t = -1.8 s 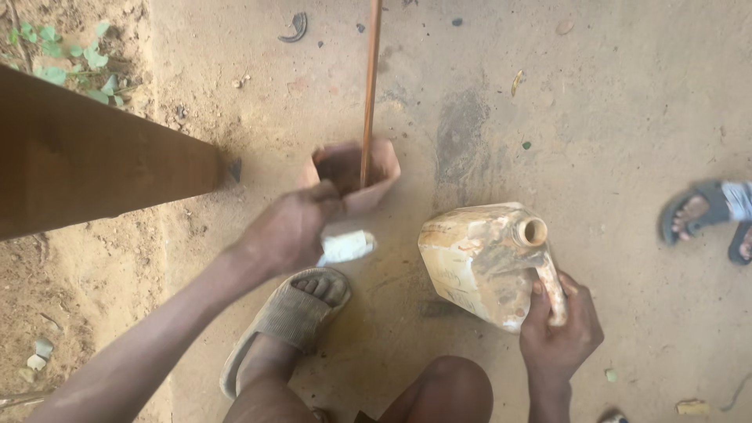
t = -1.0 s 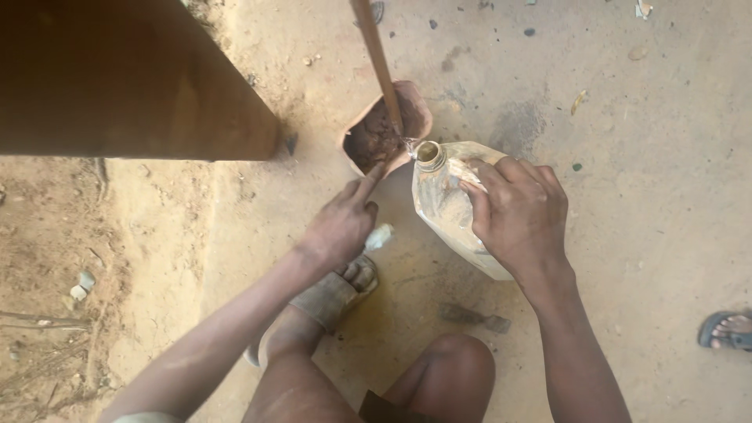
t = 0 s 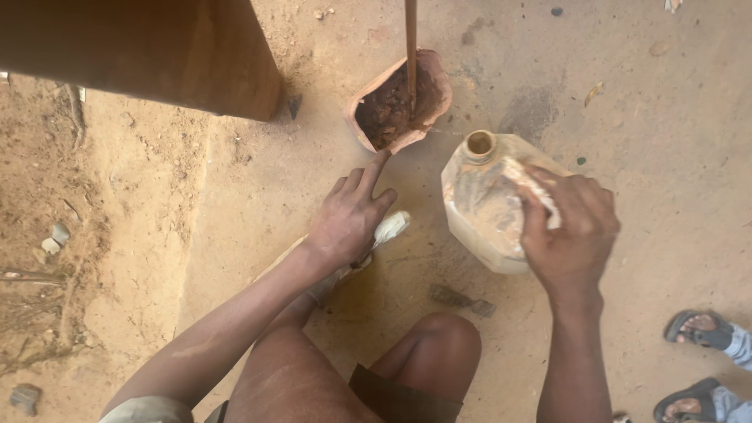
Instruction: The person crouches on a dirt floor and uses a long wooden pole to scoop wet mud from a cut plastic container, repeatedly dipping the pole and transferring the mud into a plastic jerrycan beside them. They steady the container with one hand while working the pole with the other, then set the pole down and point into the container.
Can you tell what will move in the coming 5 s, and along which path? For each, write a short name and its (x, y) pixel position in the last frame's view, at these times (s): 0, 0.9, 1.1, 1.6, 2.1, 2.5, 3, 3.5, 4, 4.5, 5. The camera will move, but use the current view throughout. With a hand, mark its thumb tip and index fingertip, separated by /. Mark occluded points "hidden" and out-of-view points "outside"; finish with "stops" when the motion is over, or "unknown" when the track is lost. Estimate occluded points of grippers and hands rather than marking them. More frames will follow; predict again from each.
dirty white plastic jerrycan: (496, 202) (531, 243) (529, 267) (522, 253) stops
cut pinkish plastic container: (398, 103) (400, 109) (401, 128) (392, 206) (402, 196) (402, 197) (406, 196) (405, 195) (407, 190) (405, 191) (405, 202)
long flat wooden stick: (411, 49) (411, 49) (411, 49) (411, 49) (573, 243) (567, 295) (546, 314) (543, 292) (535, 278) (565, 268) (545, 288)
left hand: (367, 217)/(384, 201) (373, 207)/(398, 184) (354, 208)/(396, 177) (349, 259)/(355, 233) (376, 166)/(383, 148) (376, 162)/(383, 144) (384, 156)/(387, 148) (386, 162)/(387, 153) (381, 155)/(387, 139) (382, 166)/(386, 157) (383, 165)/(375, 130)
right hand: (528, 191)/(530, 178) (595, 262)/(607, 265) (587, 305)/(598, 314) (522, 253)/(566, 236) (658, 206)/(615, 211) (602, 280)/(553, 270) outside/(609, 372) (606, 338)/(529, 279) (640, 318)/(630, 291) (586, 257)/(572, 251) (608, 316)/(562, 280)

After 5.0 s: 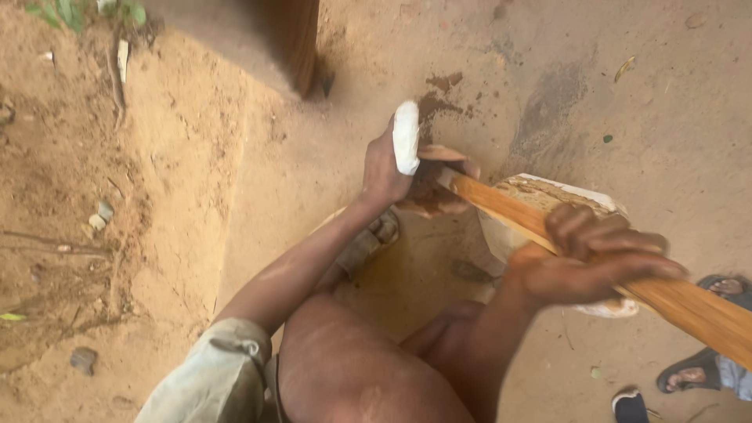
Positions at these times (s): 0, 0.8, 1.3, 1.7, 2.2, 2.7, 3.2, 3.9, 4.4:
cut pinkish plastic container: (437, 180) (460, 200) (468, 200) (457, 183) (445, 178) (449, 173) (445, 173) (445, 190) (459, 179)
long flat wooden stick: (599, 258) (588, 275) (580, 282) (570, 282) (584, 285) (608, 290) (598, 236) (601, 279) (597, 303)
left hand: (414, 142)/(407, 106) (436, 167)/(429, 133) (438, 168)/(427, 129) (438, 155)/(435, 123) (420, 139)/(413, 112) (454, 156)/(423, 125) (433, 142)/(419, 128) (442, 156)/(421, 128) (447, 158)/(427, 133)
right hand: (662, 286)/(610, 253) outside/(688, 320) (665, 304)/(607, 292) (667, 319)/(590, 310) (651, 326)/(619, 291) (664, 293)/(622, 280) (698, 255)/(646, 251) (654, 336)/(595, 271) (655, 409)/(624, 336)

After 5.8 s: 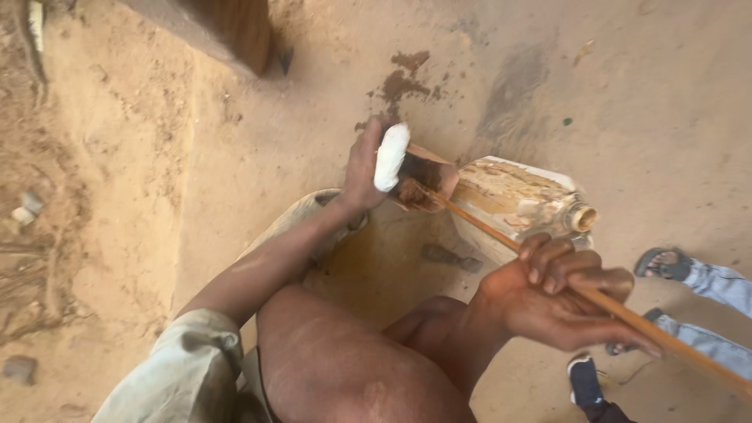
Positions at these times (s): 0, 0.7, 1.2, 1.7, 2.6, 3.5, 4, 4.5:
cut pinkish plastic container: (421, 180) (423, 175) (424, 175) (422, 169) (426, 174) (443, 186) (416, 168) (414, 165)
long flat wooden stick: (587, 291) (590, 198) (590, 262) (577, 253) (555, 259) (566, 258) (544, 261) (536, 242)
left hand: (396, 151)/(383, 116) (410, 152)/(395, 119) (406, 148)/(396, 123) (401, 147)/(388, 113) (408, 148)/(394, 122) (424, 152)/(416, 126) (397, 139)/(386, 114) (376, 146)/(380, 118)
right hand: (633, 352)/(580, 281) (656, 231)/(618, 192) outside/(683, 308) (628, 256)/(584, 245) (607, 282)/(575, 279) (644, 308)/(609, 258) (653, 345)/(627, 307) (558, 254)/(526, 223)

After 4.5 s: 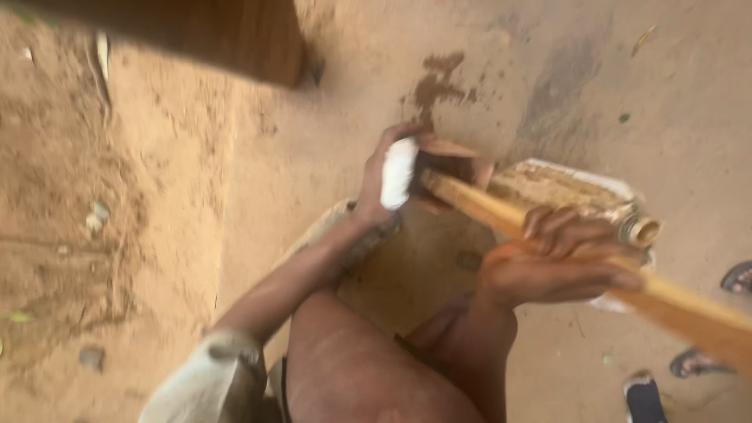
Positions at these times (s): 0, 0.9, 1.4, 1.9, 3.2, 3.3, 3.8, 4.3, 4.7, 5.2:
cut pinkish plastic container: (450, 174) (453, 180) (449, 188) (445, 182) (444, 184) (443, 187) (435, 195) (437, 218) (439, 223) (425, 260)
long flat wooden stick: (593, 264) (607, 233) (640, 301) (618, 279) (605, 292) (606, 302) (646, 269) (712, 309) (616, 337) (544, 363)
left hand: (409, 154)/(414, 125) (439, 167)/(424, 128) (426, 163)/(417, 134) (419, 149)/(418, 127) (412, 159)/(411, 123) (414, 158)/(414, 120) (409, 171)/(412, 147) (369, 231)/(384, 201) (442, 203)/(468, 170) (425, 249)/(452, 225)
right hand: (621, 280)/(580, 242) (680, 253)/(646, 211) (649, 323)/(613, 274) (631, 296)/(572, 244) (714, 364)/(636, 312) (738, 392)/(677, 325) (655, 278)/(590, 246) (671, 341)/(609, 288) (650, 362)/(570, 321) outside/(577, 379)

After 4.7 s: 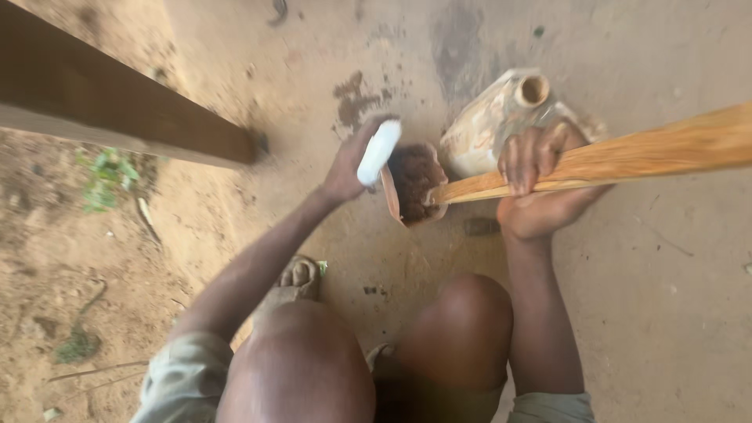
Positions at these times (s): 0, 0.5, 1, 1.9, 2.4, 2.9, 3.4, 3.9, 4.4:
cut pinkish plastic container: (414, 183) (425, 225) (430, 245) (432, 248) (422, 245) (426, 246) (423, 249) (413, 243) (413, 243)
long flat wooden stick: (593, 165) (554, 239) (551, 298) (533, 287) (547, 296) (530, 293) (559, 294) (552, 296) (573, 296)
left hand: (390, 157)/(395, 120) (402, 206)/(420, 176) (411, 230)/(420, 198) (411, 219)/(422, 196) (403, 220)/(418, 203) (403, 218)/(417, 203) (403, 223)/(410, 189) (354, 290)/(383, 264) (347, 287)/(365, 244)
right hand: (638, 162)/(548, 181) (640, 267)/(599, 237) (644, 391)/(586, 294) (625, 359)/(527, 299) (598, 309)/(550, 278) (581, 314)/(527, 284) (539, 256)/(511, 263) (532, 264)/(500, 267) (524, 255)/(495, 261)

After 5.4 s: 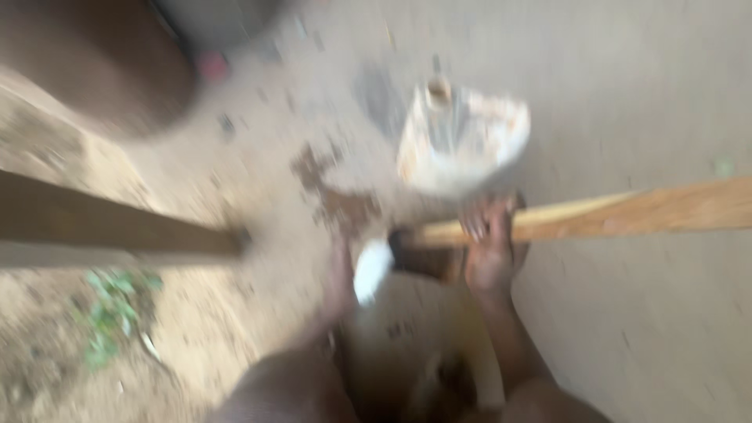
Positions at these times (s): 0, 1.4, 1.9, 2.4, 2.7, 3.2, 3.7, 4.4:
cut pinkish plastic container: (428, 253) (422, 287) (394, 257) (384, 244) (381, 250) (361, 271) (353, 266) (359, 271)
long flat wooden stick: (582, 217) (428, 169) (311, 141) (339, 189) (223, 184) (231, 288) (243, 349) (225, 182)
left hand: (373, 252)/(363, 216) (485, 272)/(475, 170) (388, 196)/(332, 102) (372, 132)/(326, 84) (255, 205)/(289, 154) (313, 279)/(306, 274) (298, 379)/(285, 355) (346, 224)/(330, 215)
right hand: (501, 203)/(498, 222) (446, 285)/(456, 242) (399, 280)/(423, 230) (411, 284)/(432, 213) (393, 285)/(403, 230) (367, 300)/(383, 253) stops

